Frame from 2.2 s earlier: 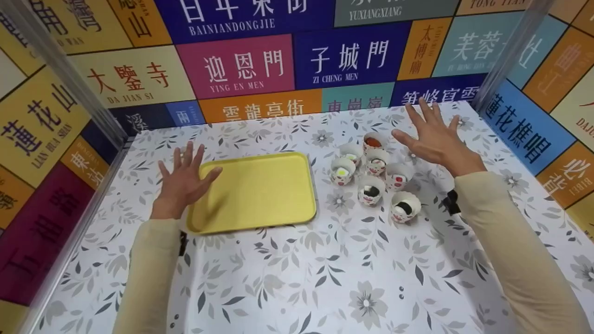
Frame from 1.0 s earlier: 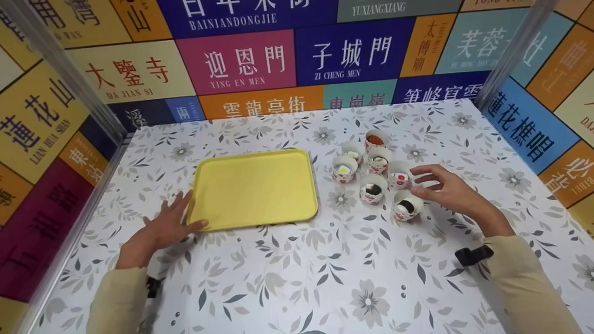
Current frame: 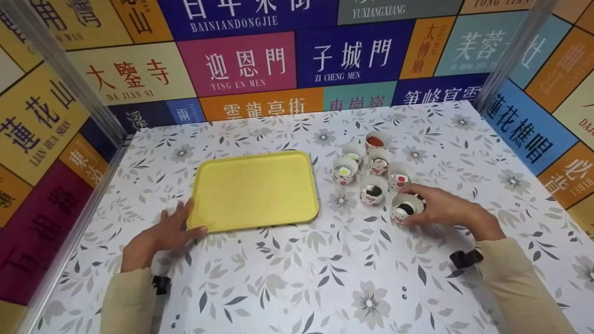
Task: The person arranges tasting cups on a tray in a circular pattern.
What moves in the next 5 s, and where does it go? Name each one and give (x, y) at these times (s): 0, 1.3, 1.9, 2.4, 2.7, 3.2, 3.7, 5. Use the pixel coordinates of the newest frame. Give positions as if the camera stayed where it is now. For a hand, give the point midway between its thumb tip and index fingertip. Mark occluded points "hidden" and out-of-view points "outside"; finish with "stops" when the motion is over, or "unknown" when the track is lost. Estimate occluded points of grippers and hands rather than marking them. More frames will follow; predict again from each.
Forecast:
paper cup with black-and-white sushi piece: (406, 209) (374, 189) (340, 182) (319, 178) (309, 177) (296, 168) (278, 163) (252, 159)
right hand: (405, 204) (373, 184) (338, 178) (320, 174) (311, 174) (299, 163) (282, 157) (259, 154)

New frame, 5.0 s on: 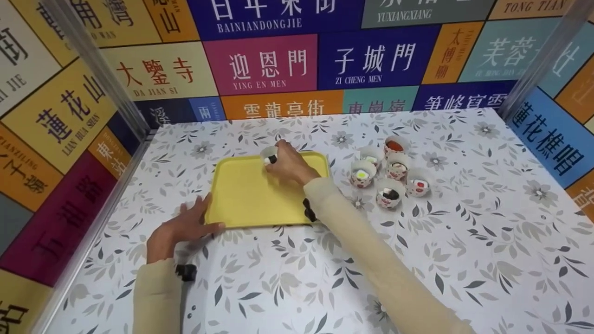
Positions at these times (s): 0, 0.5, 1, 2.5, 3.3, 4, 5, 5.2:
right hand: (278, 153) (278, 154) (277, 156) (310, 143) (368, 146) (415, 154) (426, 173) (425, 174)

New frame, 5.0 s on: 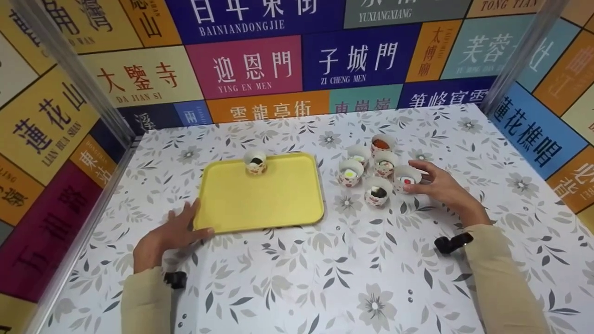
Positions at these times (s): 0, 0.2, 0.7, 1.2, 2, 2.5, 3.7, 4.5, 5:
paper cup with red-and-white piece: (407, 179) (407, 179) (406, 179) (407, 177) (413, 167) (401, 160) (337, 150) (295, 153) (282, 163)
right hand: (412, 170) (411, 170) (409, 170) (409, 170) (415, 158) (404, 151) (340, 142) (298, 144) (285, 156)

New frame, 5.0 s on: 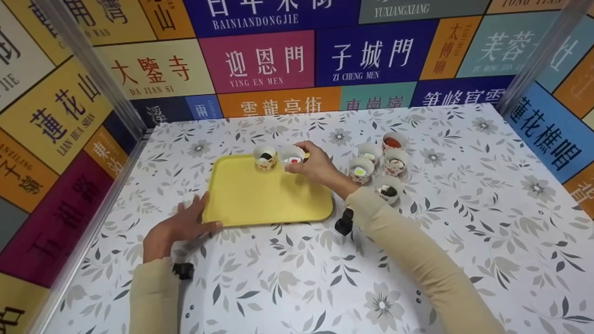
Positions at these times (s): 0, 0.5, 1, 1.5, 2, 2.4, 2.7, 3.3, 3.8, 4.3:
right hand: (295, 152) (290, 159) (290, 160) (289, 161) (289, 160) (293, 153) (297, 151) (321, 152) (348, 161) (373, 164)

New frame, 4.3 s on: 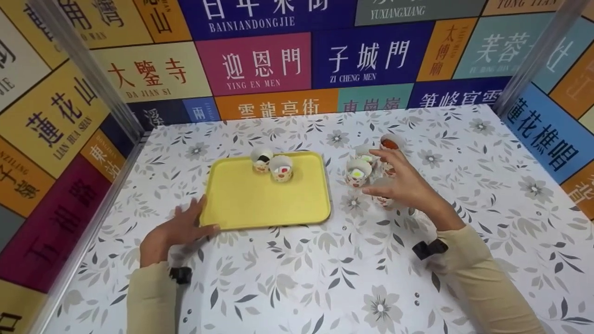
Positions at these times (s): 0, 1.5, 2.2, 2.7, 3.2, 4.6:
paper cup with dark seaweed piece: (383, 195) (383, 195) (386, 192) (385, 192) (376, 192) (319, 173)
right hand: (370, 166) (389, 184) (386, 187) (384, 188) (376, 189) (322, 165)

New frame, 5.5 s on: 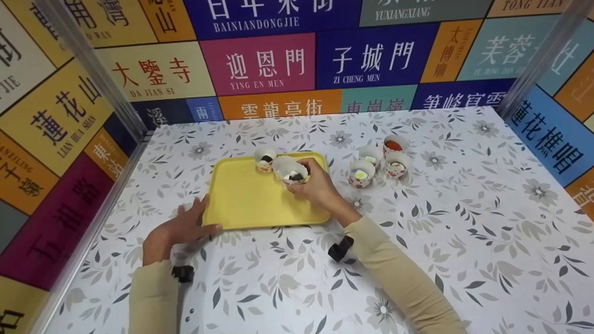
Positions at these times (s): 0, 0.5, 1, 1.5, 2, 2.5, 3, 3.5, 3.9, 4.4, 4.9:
paper cup with dark seaweed piece: (294, 175) (291, 181) (288, 186) stops
right hand: (298, 171) (298, 178) (295, 182) (297, 182) (300, 180) (304, 173) (329, 154) (361, 147) (384, 146) (399, 146) (402, 154)

